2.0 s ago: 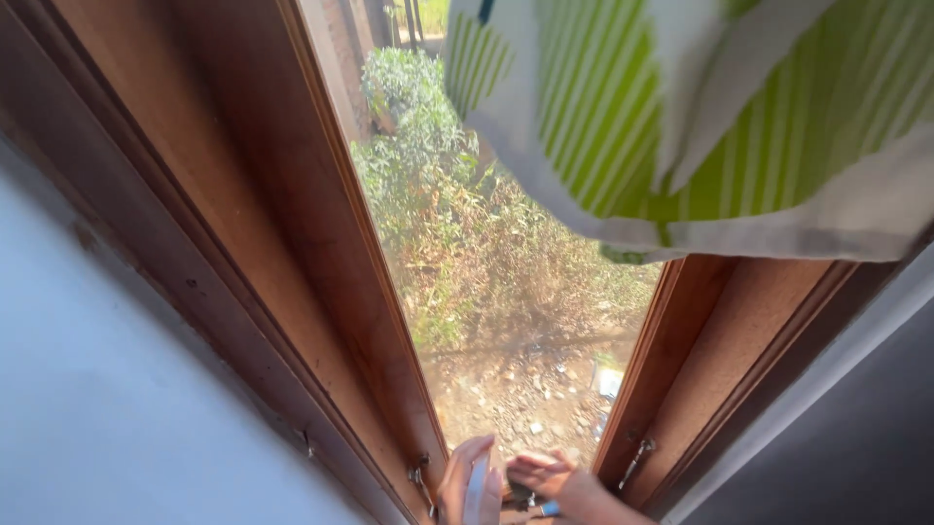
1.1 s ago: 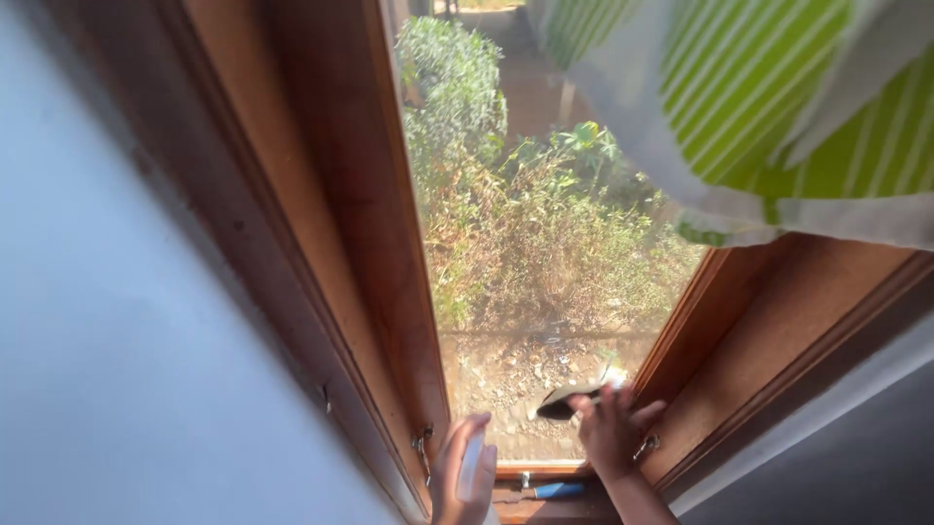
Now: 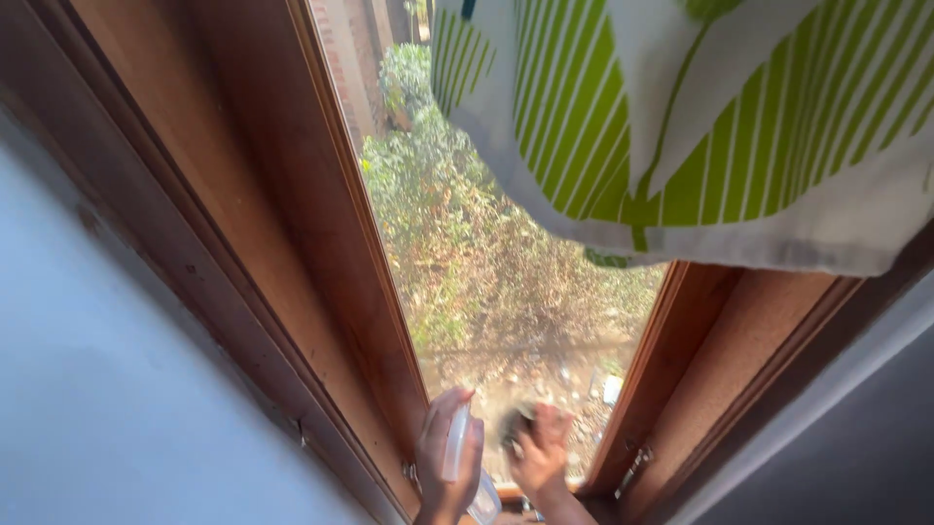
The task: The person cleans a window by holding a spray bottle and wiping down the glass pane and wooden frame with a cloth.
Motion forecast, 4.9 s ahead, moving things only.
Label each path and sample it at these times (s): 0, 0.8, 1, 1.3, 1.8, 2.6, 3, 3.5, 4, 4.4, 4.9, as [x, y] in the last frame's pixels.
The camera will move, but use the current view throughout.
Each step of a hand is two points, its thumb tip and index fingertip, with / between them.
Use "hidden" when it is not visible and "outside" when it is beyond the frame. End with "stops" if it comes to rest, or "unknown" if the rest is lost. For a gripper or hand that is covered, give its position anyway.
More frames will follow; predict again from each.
dark green cleaning cloth: [520, 426] [524, 406] [613, 356] [504, 341] [605, 327] [430, 388] [483, 406] [439, 432] [431, 433] [433, 436] [499, 405]
clear spray bottle with orange nozzle: [467, 464] [440, 468] [439, 463] [438, 458] [434, 452] [466, 460] [531, 445] [548, 475] [581, 456] [552, 479] [618, 463]
left hand: [476, 423]/[466, 394] [447, 427]/[442, 395] [447, 423]/[441, 392] [446, 420]/[440, 389] [442, 416]/[436, 386] [467, 421]/[463, 388] [527, 474]/[501, 399] [448, 434]/[430, 405] [438, 433]/[395, 397] [435, 442]/[383, 404] [521, 428]/[519, 405]
right hand: [509, 433]/[515, 413] [568, 407]/[547, 396] [598, 359]/[625, 345] [489, 352]/[511, 321] [593, 336]/[616, 306] [498, 443]/[502, 391] [526, 450]/[525, 414] [518, 480]/[526, 451] [563, 458]/[573, 438] [529, 471]/[544, 460] [597, 462]/[608, 444]

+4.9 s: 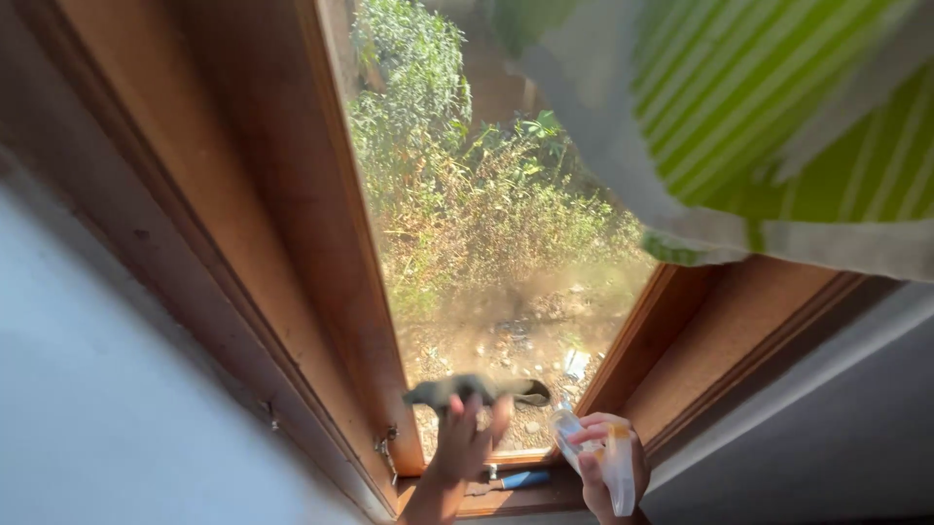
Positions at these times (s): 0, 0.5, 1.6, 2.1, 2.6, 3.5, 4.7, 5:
dark green cleaning cloth: [474, 391] [480, 206] [604, 284] [686, 271] [709, 307] [784, 285] [510, 401] [565, 451]
clear spray bottle with orange nozzle: [598, 452] [596, 450] [590, 453] [607, 447] [594, 451] [621, 471] stops
left hand: [496, 414]/[495, 392] [471, 213]/[431, 171] [531, 317]/[511, 285] [537, 290]/[520, 255] [586, 326]/[595, 310] [641, 282]/[635, 259] [494, 407]/[500, 381] [521, 343]/[527, 323]
right hand: [578, 451]/[589, 433] [578, 446]/[587, 427] [574, 448]/[581, 429] [592, 441]/[600, 422] [581, 443]/[586, 425] [611, 460]/[616, 439] [613, 459]/[615, 441] [621, 460]/[623, 440]

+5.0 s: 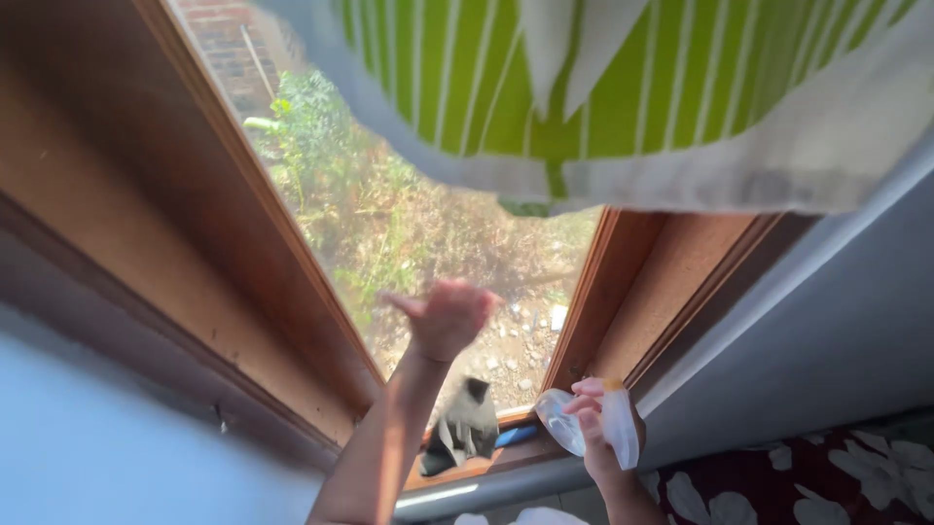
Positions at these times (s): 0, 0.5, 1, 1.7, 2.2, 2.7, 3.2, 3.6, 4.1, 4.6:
dark green cleaning cloth: [463, 427] [463, 427] [463, 427] [463, 427] [508, 492] [491, 507] outside [432, 384] [370, 354] [326, 279]
clear spray bottle with orange nozzle: [590, 421] [589, 417] [634, 487] outside [641, 513] [630, 498] [605, 481] [573, 406] [575, 413] [570, 392]
left hand: [479, 308]/[479, 287] [483, 366]/[506, 349] [509, 389]/[526, 363] outside/[512, 489] [489, 447]/[456, 433] [499, 431]/[489, 432] [491, 453]/[500, 455] [446, 347]/[456, 341] [457, 309]/[438, 299] [407, 251]/[376, 231]
right hand: [586, 409]/[589, 388] [584, 411]/[586, 390] [626, 474]/[629, 453] [654, 504]/[653, 488] [629, 497]/[629, 479] [622, 483]/[622, 466] [597, 455]/[595, 446] [568, 387]/[564, 380] [564, 397]/[562, 380] [564, 389]/[564, 367]

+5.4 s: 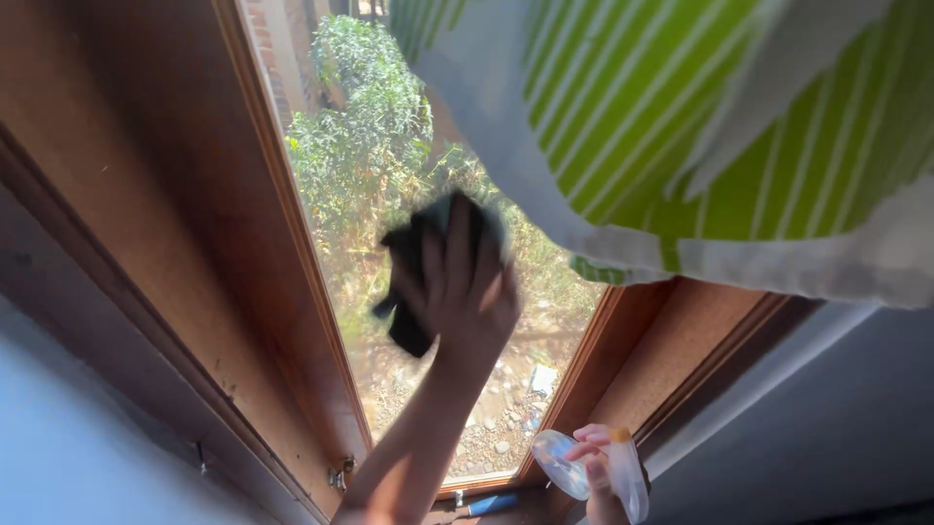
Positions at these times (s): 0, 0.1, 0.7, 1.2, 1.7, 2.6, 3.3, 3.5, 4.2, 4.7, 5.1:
dark green cleaning cloth: [438, 267] [442, 220] [437, 396] [493, 402] [456, 344] [463, 394] [421, 460] [424, 454] [510, 418] [378, 396] [370, 355]
clear spray bottle with orange nozzle: [593, 468] [593, 475] [591, 471] [561, 452] [609, 459] [617, 481] [619, 471] [629, 473] [641, 498] [524, 497] [538, 501]
left hand: [504, 268]/[496, 239] [557, 197]/[551, 161] [479, 395]/[473, 377] [517, 410]/[522, 393] [500, 353]/[492, 335] [498, 410]/[491, 391] [444, 469]/[445, 452] [449, 463]/[447, 448] [527, 436]/[525, 425] [413, 398]/[391, 380] [414, 367]/[393, 351]
right hand: [594, 464]/[593, 439] [596, 468]/[597, 442] [589, 465]/[588, 442] [558, 446]/[556, 427] [614, 468]/[611, 435] [617, 487]/[615, 457] [620, 476]/[614, 447] [627, 479]/[620, 452] [638, 500]/[630, 471] [515, 501]/[506, 473] [532, 501]/[524, 472]

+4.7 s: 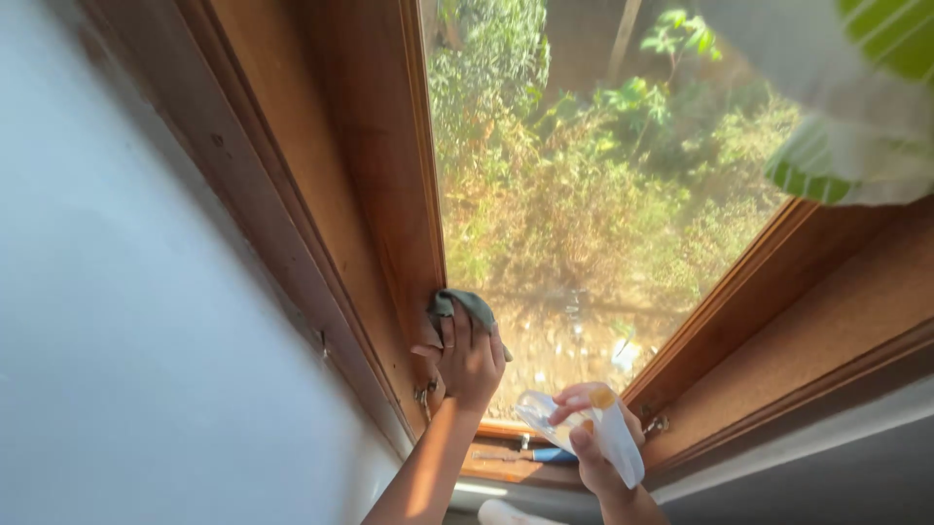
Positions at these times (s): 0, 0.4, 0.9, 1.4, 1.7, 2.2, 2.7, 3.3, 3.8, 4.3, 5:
dark green cleaning cloth: [463, 316] [463, 277] [473, 256] [504, 343] [463, 298] [519, 357] [489, 315] [519, 327] [610, 269] [559, 317] [521, 300]
clear spray bottle with orange nozzle: [587, 429] [599, 436] [605, 427] [619, 446] [625, 465] [635, 465] [663, 449] [637, 443] [692, 414] [683, 435] [675, 441]
left hand: [494, 325]/[477, 305] [501, 296]/[485, 278] [510, 276]/[492, 253] [533, 358]/[520, 343] [502, 316]/[480, 296] [544, 378]/[534, 363] [522, 329]/[500, 304] [547, 340]/[542, 322] [622, 292]/[615, 253] [578, 340]/[581, 319] [548, 325]/[539, 307]
right hand: [578, 429]/[572, 405] [594, 434]/[589, 410] [597, 426]/[595, 405] [618, 438]/[617, 420] [627, 468]/[626, 448] [633, 461]/[635, 443] [642, 447]/[644, 427] [634, 439]/[628, 420] [693, 410]/[697, 382] [680, 428]/[685, 402] [670, 434]/[671, 407]

